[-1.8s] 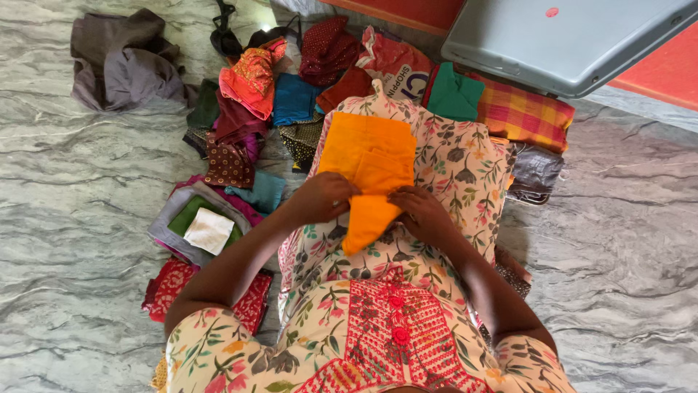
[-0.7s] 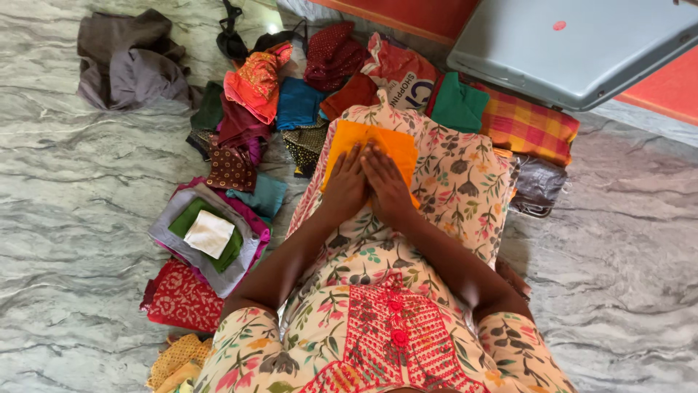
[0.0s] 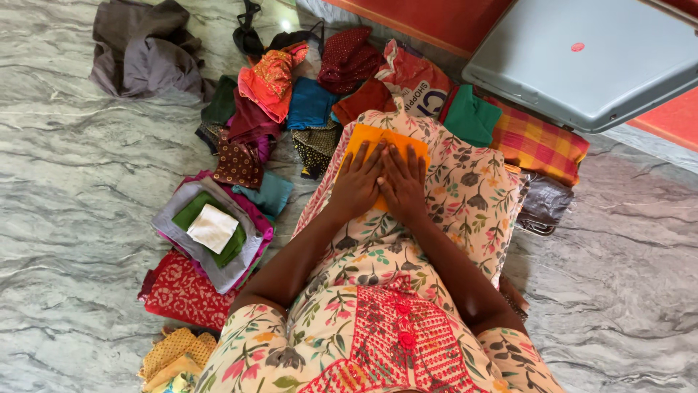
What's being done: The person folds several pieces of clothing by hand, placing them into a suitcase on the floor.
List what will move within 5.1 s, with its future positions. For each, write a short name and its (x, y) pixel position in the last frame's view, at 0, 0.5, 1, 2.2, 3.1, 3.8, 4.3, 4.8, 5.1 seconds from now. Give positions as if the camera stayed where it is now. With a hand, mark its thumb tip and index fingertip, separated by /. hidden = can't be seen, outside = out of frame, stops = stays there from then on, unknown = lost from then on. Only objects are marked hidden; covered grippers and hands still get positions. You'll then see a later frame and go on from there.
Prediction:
yellow-orange blouse: (385, 164) (384, 163) (378, 165) (383, 164) (381, 161) (377, 164) (382, 166) (422, 141) (397, 161)
left hand: (381, 177)/(385, 147) (383, 178)/(372, 147) (382, 187)/(374, 152) (385, 184)/(367, 147) (367, 187)/(360, 156) (343, 195)/(338, 187) (344, 182)/(340, 178) (357, 183)/(349, 155) (358, 183)/(353, 153)
right hand: (381, 179)/(386, 151) (397, 159)/(403, 137) (362, 182)/(370, 150) (383, 167)/(381, 145) (378, 176)/(381, 153) (373, 178)/(393, 148) (361, 193)/(373, 169) (451, 150)/(437, 138) (441, 156)/(422, 145)

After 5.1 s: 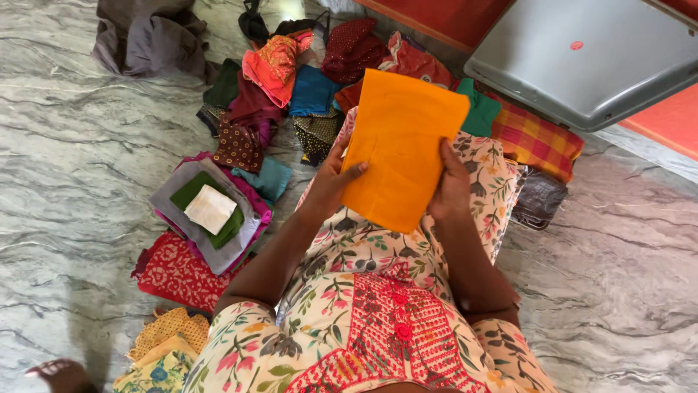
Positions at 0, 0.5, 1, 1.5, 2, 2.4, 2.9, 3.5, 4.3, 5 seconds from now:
yellow-orange blouse: (402, 148) (390, 158) (387, 161) (390, 160) (385, 160) (384, 160) (384, 161) (576, 159) (536, 129) (528, 125)
left hand: (363, 169)/(358, 140) (393, 173)/(386, 137) (415, 182)/(407, 136) (402, 176)/(388, 125) (395, 157)/(375, 113) (414, 182)/(409, 139) (384, 152)/(368, 114) (491, 122)/(484, 88) (492, 138)/(490, 116) (492, 140)/(495, 119)
right hand: (447, 145)/(428, 134) (410, 155)/(403, 149) (414, 156)/(406, 151) (414, 155)/(403, 150) (411, 154)/(402, 152) (413, 153)/(404, 151) (416, 153)/(406, 150) (591, 179)/(587, 161) (551, 142)/(548, 130) (510, 119)/(543, 121)

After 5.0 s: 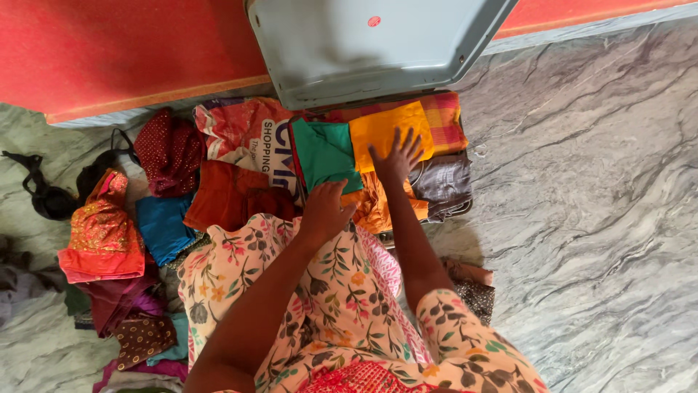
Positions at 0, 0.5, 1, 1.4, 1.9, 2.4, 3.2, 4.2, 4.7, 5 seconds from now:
dark teal-blue blouse: (166, 227) (166, 227) (166, 227) (166, 227) (166, 227) (166, 227) (177, 233) (157, 345) (247, 347) (256, 340)
left hand: (353, 203)/(344, 179) (358, 212)/(344, 183) (361, 196)/(346, 171) (349, 183)/(336, 166) (187, 280)/(182, 272) (201, 277)/(197, 273) (175, 241)/(171, 252) (138, 346)/(127, 347) (269, 385)/(263, 364) outside/(259, 371)
right hand: (370, 145)/(399, 125) (356, 147)/(384, 119) (357, 163)/(378, 139) (347, 200)/(352, 174) (223, 313)/(215, 281) (206, 296)/(200, 283) (195, 291)/(199, 280) (181, 282)/(182, 279) (269, 309)/(251, 313) (274, 311)/(270, 297)

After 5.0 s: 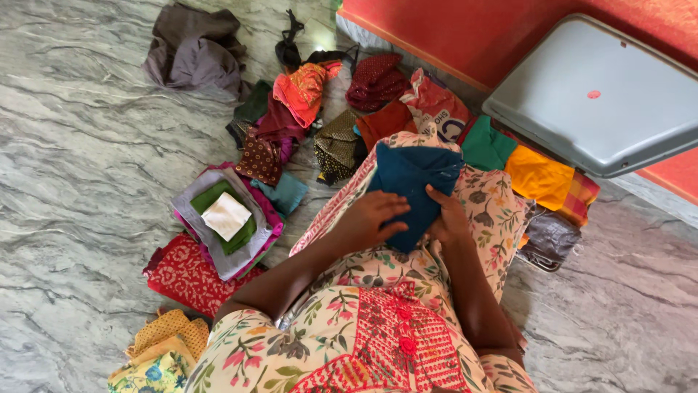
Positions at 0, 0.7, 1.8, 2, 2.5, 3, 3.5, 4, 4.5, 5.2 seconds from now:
dark teal-blue blouse: (413, 191) (407, 177) (421, 190) (422, 190) (420, 191) (391, 185) (384, 184) (382, 184) (377, 184) (372, 180)
left hand: (404, 231)/(407, 209) (378, 182)/(374, 164) (375, 169)/(366, 150) (384, 169)/(380, 156) (389, 168)/(388, 150) (346, 172)/(334, 150) (404, 204)/(407, 178) (392, 207)/(397, 178) (388, 207)/(391, 174) (389, 202)/(390, 170)
right hand: (430, 188)/(426, 180) (443, 178)/(447, 173) (538, 218)/(483, 201) (496, 211)/(477, 211) (480, 205)/(472, 198) (447, 197)/(440, 194) (407, 208)/(421, 182) (397, 202)/(409, 173) (390, 200)/(403, 173) (417, 182)/(434, 161)

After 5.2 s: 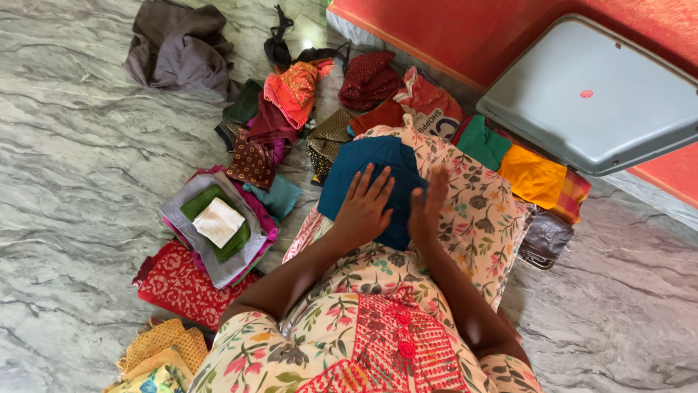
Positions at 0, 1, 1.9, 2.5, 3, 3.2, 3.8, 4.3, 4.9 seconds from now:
left hand: (390, 211)/(391, 180) (395, 213)/(392, 175) (356, 192)/(352, 165) (375, 168)/(382, 148) (387, 166)/(392, 144) (382, 161)/(383, 138) (365, 156)/(358, 135) (388, 171)/(383, 143) (385, 166)/(379, 139)
right hand: (417, 192)/(434, 171) (423, 181)/(437, 164) (380, 187)/(385, 165) stops

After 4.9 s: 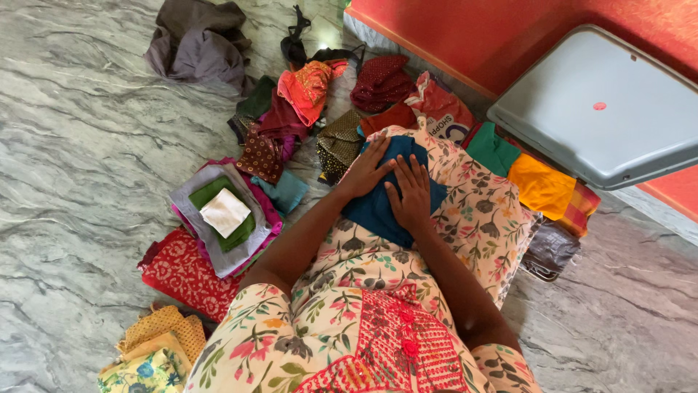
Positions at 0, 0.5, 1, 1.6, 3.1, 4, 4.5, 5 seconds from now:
left hand: (392, 163)/(388, 137) (390, 161)/(384, 136) (390, 160)/(384, 134) (389, 160)/(385, 135) (388, 176)/(383, 147) (396, 167)/(389, 133) (406, 185)/(401, 148) (381, 166)/(369, 143)

